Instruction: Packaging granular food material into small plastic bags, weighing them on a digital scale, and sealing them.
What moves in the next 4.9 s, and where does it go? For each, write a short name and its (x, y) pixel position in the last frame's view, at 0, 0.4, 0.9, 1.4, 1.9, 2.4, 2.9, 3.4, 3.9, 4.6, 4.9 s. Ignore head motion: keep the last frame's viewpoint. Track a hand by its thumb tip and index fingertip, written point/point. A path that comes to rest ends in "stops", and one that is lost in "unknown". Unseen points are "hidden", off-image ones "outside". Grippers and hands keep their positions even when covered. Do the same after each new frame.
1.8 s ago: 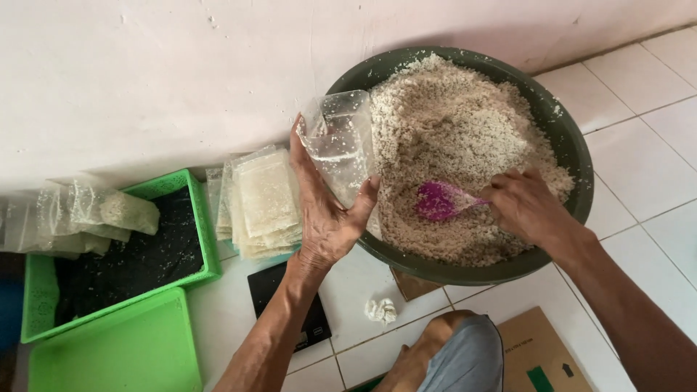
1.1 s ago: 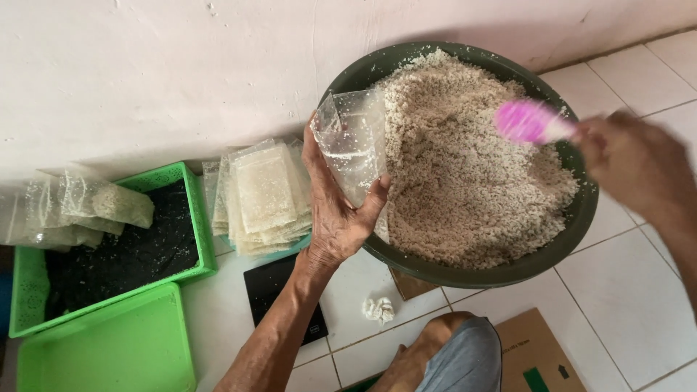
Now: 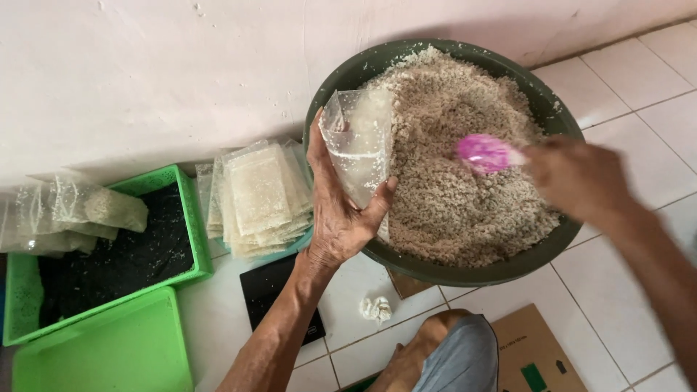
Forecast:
purple plastic scoop: (501, 156) (485, 190) (467, 182) (526, 117) (492, 116) (450, 151) (423, 144) (451, 102) (526, 154) (463, 186) (494, 152)
clear plastic bag: (358, 145) (369, 147) (393, 149) (430, 158) (434, 161) (436, 164) (413, 161) (400, 153) (397, 145) (403, 148) (405, 149)
left hand: (394, 184)/(324, 117) (397, 186)/(337, 118) (415, 192)/(361, 118) (432, 208)/(404, 124) (434, 208)/(407, 121) (432, 207)/(409, 125) (429, 205)/(362, 143) (400, 191)/(370, 155) (401, 188)/(366, 145) (402, 193)/(370, 148) (404, 193)/(371, 146)
right hand: (538, 170)/(532, 159) (508, 187)/(495, 189) (506, 183)/(496, 182) (591, 117)/(576, 114) (555, 105)/(542, 106) (500, 127)/(508, 144) (485, 126)/(478, 119) (518, 90)/(509, 84) (560, 151)/(565, 149) (491, 183)/(483, 183) (537, 150)/(529, 147)

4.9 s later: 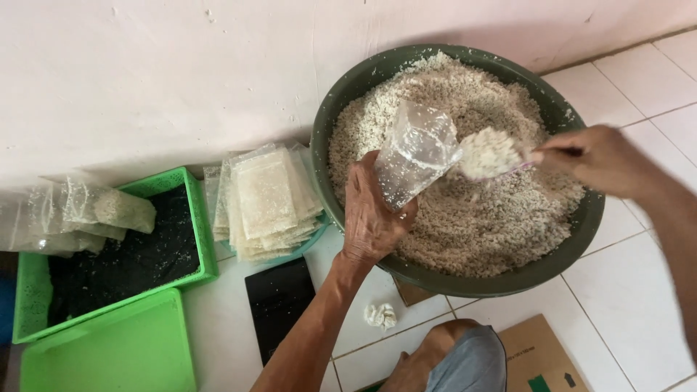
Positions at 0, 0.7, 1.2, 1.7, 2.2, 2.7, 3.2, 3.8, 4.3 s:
purple plastic scoop: (503, 158) (487, 111) (443, 144) (470, 96) (510, 159) (435, 204) (487, 159) (486, 99) (435, 145)
left hand: (412, 197)/(381, 149) (419, 205)/(384, 150) (416, 204)/(384, 149) (412, 199)/(378, 152) (408, 192)/(366, 152) (408, 194)/(369, 149) (418, 196)/(376, 149) stops
right hand: (548, 157)/(539, 153) (544, 100)/(545, 94) (485, 119)/(486, 125) (530, 82)/(528, 75) (546, 151)/(549, 151) (450, 200)/(445, 199) (523, 157)/(522, 163) (530, 80)/(543, 85) (480, 115)/(487, 126)

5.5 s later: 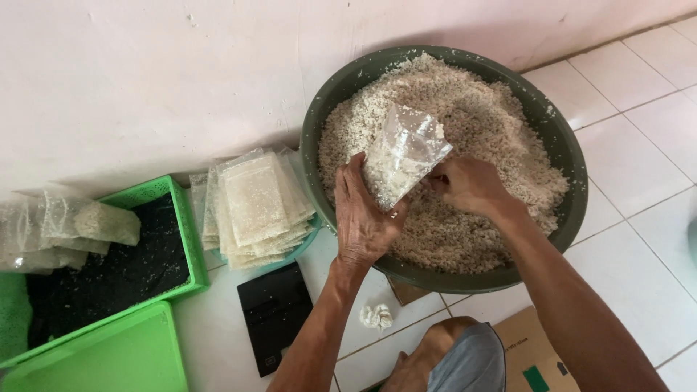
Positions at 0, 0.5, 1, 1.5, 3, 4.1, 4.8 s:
purple plastic scoop: (429, 177) (466, 171) (500, 84) (435, 129) (456, 194) (474, 197) (474, 197)
clear plastic bag: (403, 156) (404, 156) (406, 157) (409, 158) (396, 154) (435, 105) (456, 112)
left hand: (406, 198)/(367, 151) (405, 197)/(366, 151) (405, 198)/(367, 151) (405, 197)/(368, 151) (402, 192)/(365, 149) (374, 150)/(394, 149) (375, 143)/(371, 133)
right hand: (441, 187)/(436, 182) (500, 169)/(497, 169) (546, 76)/(554, 72) (469, 109)/(473, 107) (484, 185)/(486, 178) (473, 77)/(485, 90) (489, 75)/(496, 84)

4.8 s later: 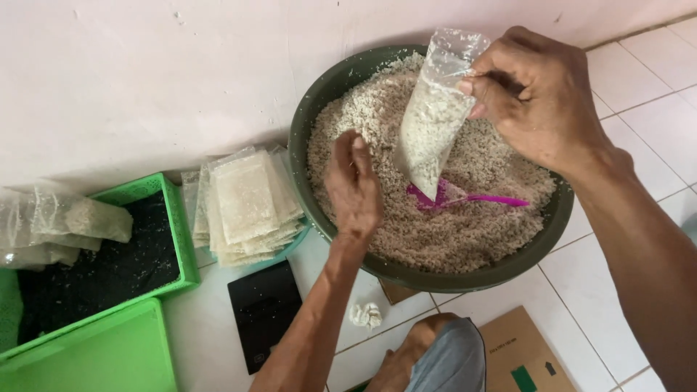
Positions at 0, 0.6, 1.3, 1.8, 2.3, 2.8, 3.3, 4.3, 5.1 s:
clear plastic bag: (438, 114) (436, 113) (452, 102) (477, 91) (455, 96) (451, 100) (401, 115) (240, 293) (253, 294)
left hand: (359, 144)/(359, 135) (416, 160)/(385, 140) (400, 168)/(399, 188) (396, 200)/(412, 175) (465, 174)/(414, 112) (470, 189)/(411, 108) (428, 174)/(371, 128) (270, 291)/(225, 289) (285, 294)/(240, 290)
right hand: (469, 79)/(475, 88) (464, 74)/(474, 89) (497, 48)/(498, 62) (526, 17)/(526, 35) (498, 39)/(504, 45) (488, 47)/(499, 56) (436, 92)/(441, 92) (257, 294)/(259, 303) (271, 296)/(262, 292)

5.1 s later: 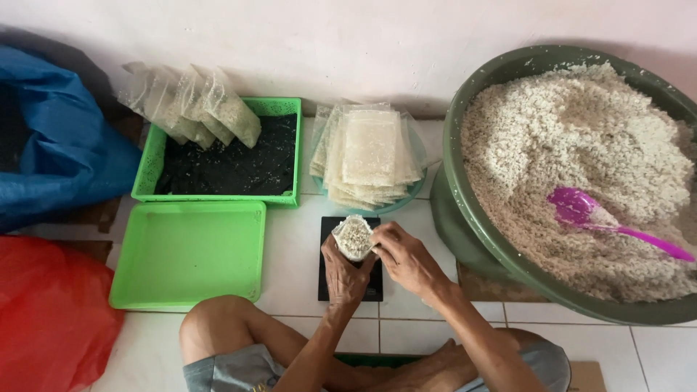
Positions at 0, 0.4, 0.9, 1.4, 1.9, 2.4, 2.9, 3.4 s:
clear plastic bag: (353, 238) (357, 232) (357, 226) (360, 229) (357, 229) (356, 232) (375, 229) (524, 223)
left hand: (376, 251)/(338, 230) (376, 252)/(337, 226) (371, 256)/(341, 224) (369, 258)/(341, 223) (352, 261)/(328, 231) (367, 264)/(339, 219) (387, 271)/(373, 224) (544, 235)/(514, 193)
right hand: (377, 246)/(372, 240) (374, 243)/(372, 210) (374, 231)/(375, 210) (376, 237)/(377, 218) (383, 255)/(387, 237) (367, 252)/(373, 216) (391, 264)/(393, 220) (545, 240)/(540, 212)

